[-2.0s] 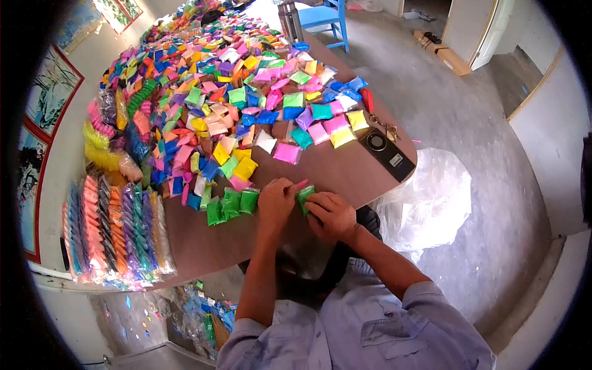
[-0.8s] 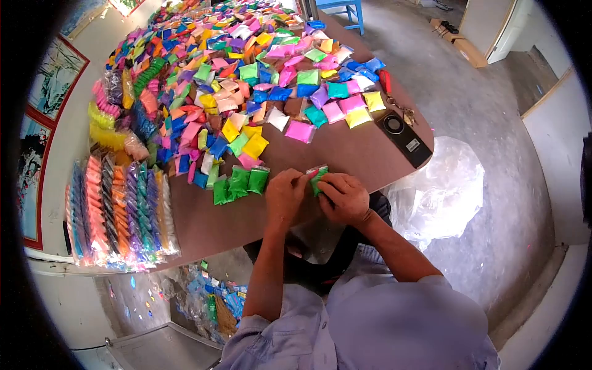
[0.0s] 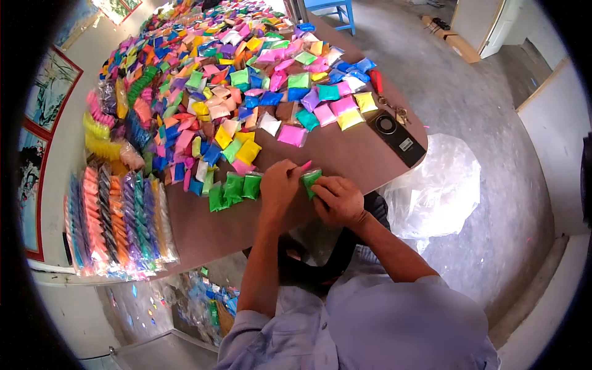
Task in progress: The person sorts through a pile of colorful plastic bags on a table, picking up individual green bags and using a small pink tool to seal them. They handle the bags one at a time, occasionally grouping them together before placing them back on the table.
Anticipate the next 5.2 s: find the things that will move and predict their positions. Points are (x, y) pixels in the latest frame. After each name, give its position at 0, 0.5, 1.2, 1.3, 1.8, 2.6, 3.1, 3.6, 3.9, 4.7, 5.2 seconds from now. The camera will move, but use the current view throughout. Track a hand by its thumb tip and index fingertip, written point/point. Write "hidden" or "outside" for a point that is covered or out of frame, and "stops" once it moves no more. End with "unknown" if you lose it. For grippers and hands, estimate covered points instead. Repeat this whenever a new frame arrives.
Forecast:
green plastic bag: (311, 182) (311, 185) (310, 191) (309, 190) (309, 191) (307, 192) (307, 192) (306, 191) stops
small pink tool: (305, 166) (305, 178) (305, 184) (298, 179) (298, 193) (293, 193) (292, 192) (299, 197) (293, 192) stops
left hand: (300, 168)/(295, 169) (300, 182)/(295, 184) (300, 189)/(296, 191) (296, 186)/(293, 188) (298, 200)/(295, 202) (291, 202)/(289, 207) (292, 201)/(289, 203) (298, 202)/(294, 204) (291, 198)/(288, 201) (292, 197)/(288, 201) (297, 198)/(293, 200)

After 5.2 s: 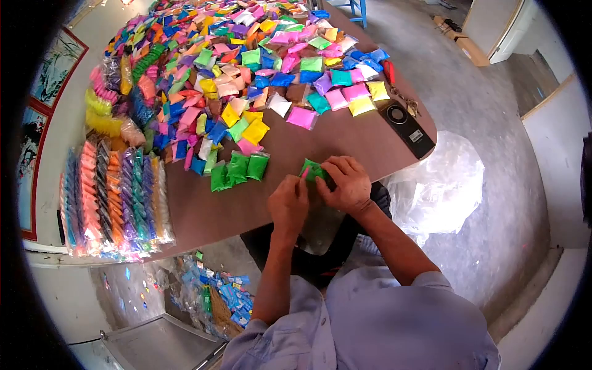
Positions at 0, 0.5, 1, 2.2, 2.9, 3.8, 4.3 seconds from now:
green plastic bag: (313, 170) (315, 169) (317, 171) (312, 176) (314, 188) stops
small pink tool: (305, 173) (311, 170) (308, 167) (309, 187) (305, 194) (308, 196) (305, 192)
left hand: (304, 180)/(300, 182) (310, 177)/(306, 179) (308, 172)/(303, 176) (307, 197)/(303, 199) (305, 204)/(301, 205) (307, 205)/(303, 207) (304, 201)/(300, 204)
right hand: (322, 178)/(326, 166) (323, 177)/(327, 165) (324, 178)/(327, 166) (324, 191)/(325, 174) (329, 206)/(325, 191) (326, 194)/(319, 182) (320, 193)/(318, 179)

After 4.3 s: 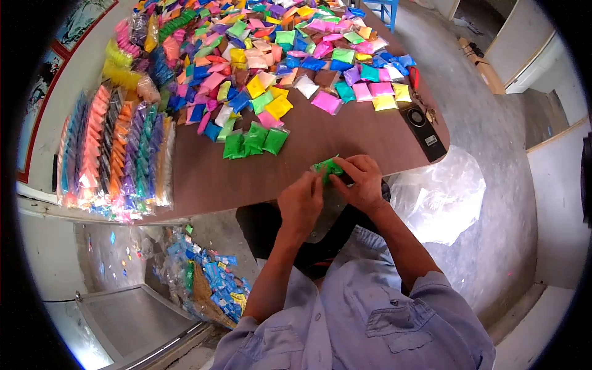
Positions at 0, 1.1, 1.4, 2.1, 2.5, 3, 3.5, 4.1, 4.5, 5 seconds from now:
green plastic bag: (327, 168) (322, 166) (324, 166) (318, 166) (301, 179) (247, 182) (243, 180) (238, 174) stops
small pink tool: (322, 172) (305, 168) (319, 172) (191, 167) stops
left hand: (320, 180)/(314, 183) (304, 178)/(299, 181) (319, 181)/(314, 182) (191, 171)/(190, 174) stops
right hand: (336, 176)/(337, 161) (333, 177)/(338, 163) (336, 177)/(339, 162) (324, 186)/(319, 160) (314, 195)/(297, 178) (247, 195)/(237, 180) (242, 190)/(233, 174) (238, 185)/(230, 169) (244, 179)/(242, 161) (280, 110)/(280, 102)

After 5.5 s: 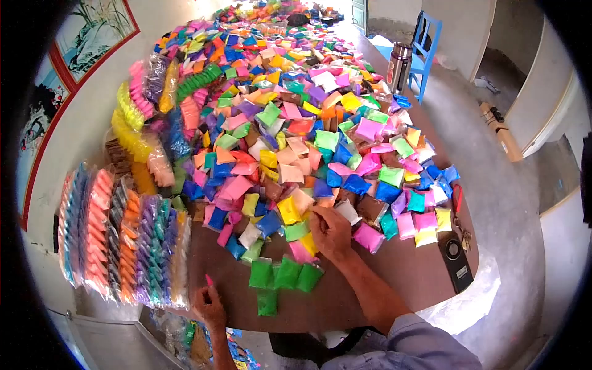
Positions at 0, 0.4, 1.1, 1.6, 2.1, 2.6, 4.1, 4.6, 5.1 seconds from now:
small pink tool: (209, 281) (212, 245) hidden hidden hidden (319, 203) hidden (353, 334) (347, 332)
green plastic bag: hidden hidden hidden hidden (309, 135) (309, 161) (344, 347) (338, 346) (354, 348)
left hand: (210, 286)/(210, 290) (215, 256)/(215, 259) (309, 124)/(307, 120) (305, 117)/(301, 99) (305, 141)/(302, 134) (307, 165)/(304, 158) (338, 353)/(335, 342) (342, 354)/(336, 348) (347, 362)/(340, 352)
right hand: (312, 216)/(313, 210) (312, 217)/(313, 215) (322, 207)/(320, 210) (315, 210)/(314, 214) (317, 209)/(318, 213) (319, 209)/(320, 208) (345, 344)/(342, 339) (349, 348)/(348, 335) (356, 343)/(349, 333)

